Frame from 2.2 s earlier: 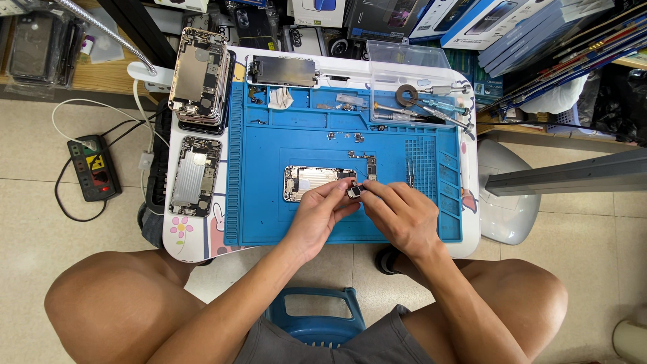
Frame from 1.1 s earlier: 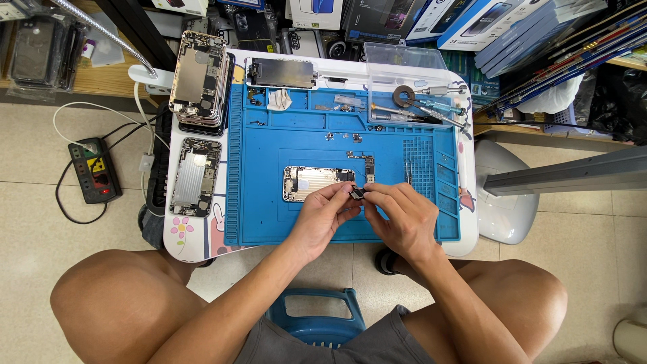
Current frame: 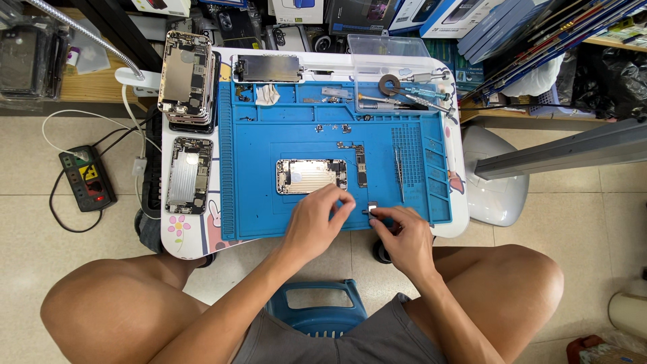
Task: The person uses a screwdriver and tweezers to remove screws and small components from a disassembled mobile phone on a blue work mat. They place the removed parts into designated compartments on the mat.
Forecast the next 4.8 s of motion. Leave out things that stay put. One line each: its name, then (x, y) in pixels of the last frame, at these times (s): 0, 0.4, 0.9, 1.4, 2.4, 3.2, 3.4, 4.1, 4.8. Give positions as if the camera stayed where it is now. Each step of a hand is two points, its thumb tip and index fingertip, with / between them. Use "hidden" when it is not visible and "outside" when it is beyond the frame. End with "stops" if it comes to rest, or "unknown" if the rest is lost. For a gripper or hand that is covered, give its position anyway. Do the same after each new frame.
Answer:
small black phone speaker module: (371, 208) (365, 205) (362, 201) stops
metal tweezers: (399, 172) (399, 172) (399, 172) (399, 172) (393, 156) (412, 169) (408, 169) (390, 173) (365, 182)
left hand: (352, 204)/(351, 206) (352, 226)/(348, 227) (354, 223)/(347, 226) (354, 221)/(350, 224) (334, 191)/(341, 191) (331, 187)/(339, 188) (318, 179)/(326, 178) (334, 186)/(340, 185) (336, 188)/(344, 188)
right hand: (373, 221)/(372, 211) (370, 215)/(367, 212) (366, 208)/(363, 205) (367, 205)/(362, 203) (399, 173)/(406, 172) (429, 177)/(419, 160) (404, 182)/(412, 161) (388, 182)/(384, 179) (360, 202)/(357, 197)

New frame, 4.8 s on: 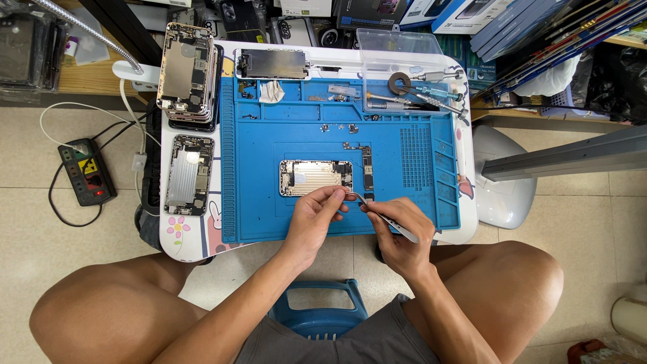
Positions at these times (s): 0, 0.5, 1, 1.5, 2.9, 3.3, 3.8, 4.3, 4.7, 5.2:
metal tweezers: (389, 220) (387, 226) (401, 222) (394, 216) (391, 211) (395, 209) (407, 186) (367, 155) (357, 160) (350, 163)
left hand: (342, 192)/(350, 190) (345, 194)/(351, 191) (361, 206)/(357, 187) (350, 213)/(355, 201) stops
right hand: (368, 208)/(365, 203) (365, 210)/(362, 208) (380, 209)/(377, 206) (382, 212)/(378, 207) (380, 207)/(373, 204) (383, 205)/(378, 202) (394, 181)/(389, 181) (359, 160)/(355, 150) (352, 165)/(348, 157) (346, 168)/(349, 166)

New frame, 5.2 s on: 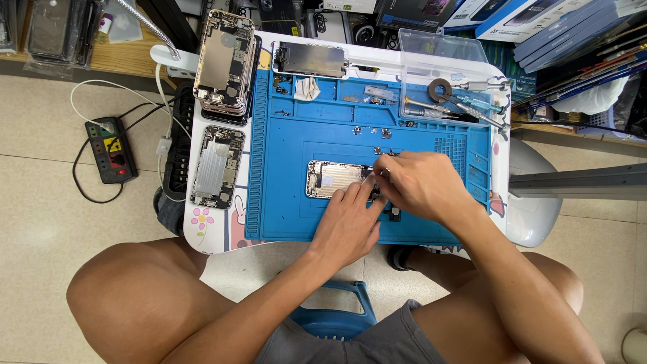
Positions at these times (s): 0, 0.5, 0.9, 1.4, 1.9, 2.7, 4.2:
metal tweezers: (384, 171) (387, 159) (393, 159) (390, 164) (410, 161) (410, 185) (385, 219)
open phone housing with silver interior: (341, 180) (341, 180) (341, 180) (341, 180) (350, 187) (352, 209) (355, 214)
left hand: (375, 224)/(382, 200) (376, 224)/(381, 202) (375, 224)/(381, 200) (374, 214)/(378, 199) (367, 205)/(368, 168) (357, 175)/(358, 171) (355, 175)/(356, 177)
right hand: (379, 175)/(382, 173) (382, 166)/(385, 164) (386, 166)/(390, 164) (381, 169)/(390, 170) (396, 165)/(398, 162) (389, 177)/(382, 176) (376, 196)/(366, 186)

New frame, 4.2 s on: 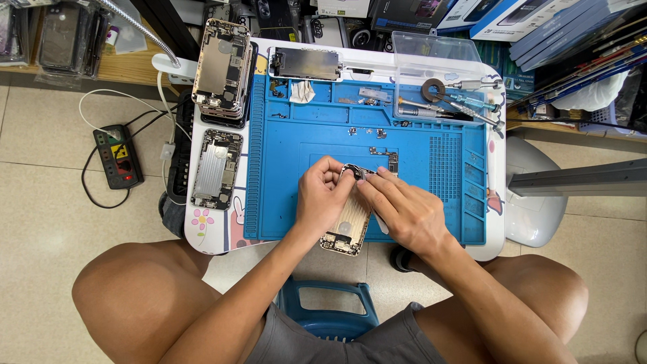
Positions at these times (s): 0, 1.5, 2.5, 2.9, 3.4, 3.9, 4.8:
metal tweezers: (378, 216) (379, 215) (434, 163) (396, 183) (448, 159) (416, 131) (396, 164)
open phone housing with silver interior: (350, 212) (344, 210) (336, 176) (331, 163) stops
left hand: (349, 175)/(350, 177) (346, 173)/(347, 172) (338, 171)/(336, 160) (376, 156)/(378, 143) (367, 152)/(371, 143) (367, 161)/(363, 149) (376, 166)/(371, 157)
right hand: (368, 195)/(359, 185) (369, 193)/(360, 184) (420, 159)/(409, 156) (395, 178)/(383, 168) (424, 146)/(413, 137) (420, 140)/(420, 119) (388, 155)/(387, 156)

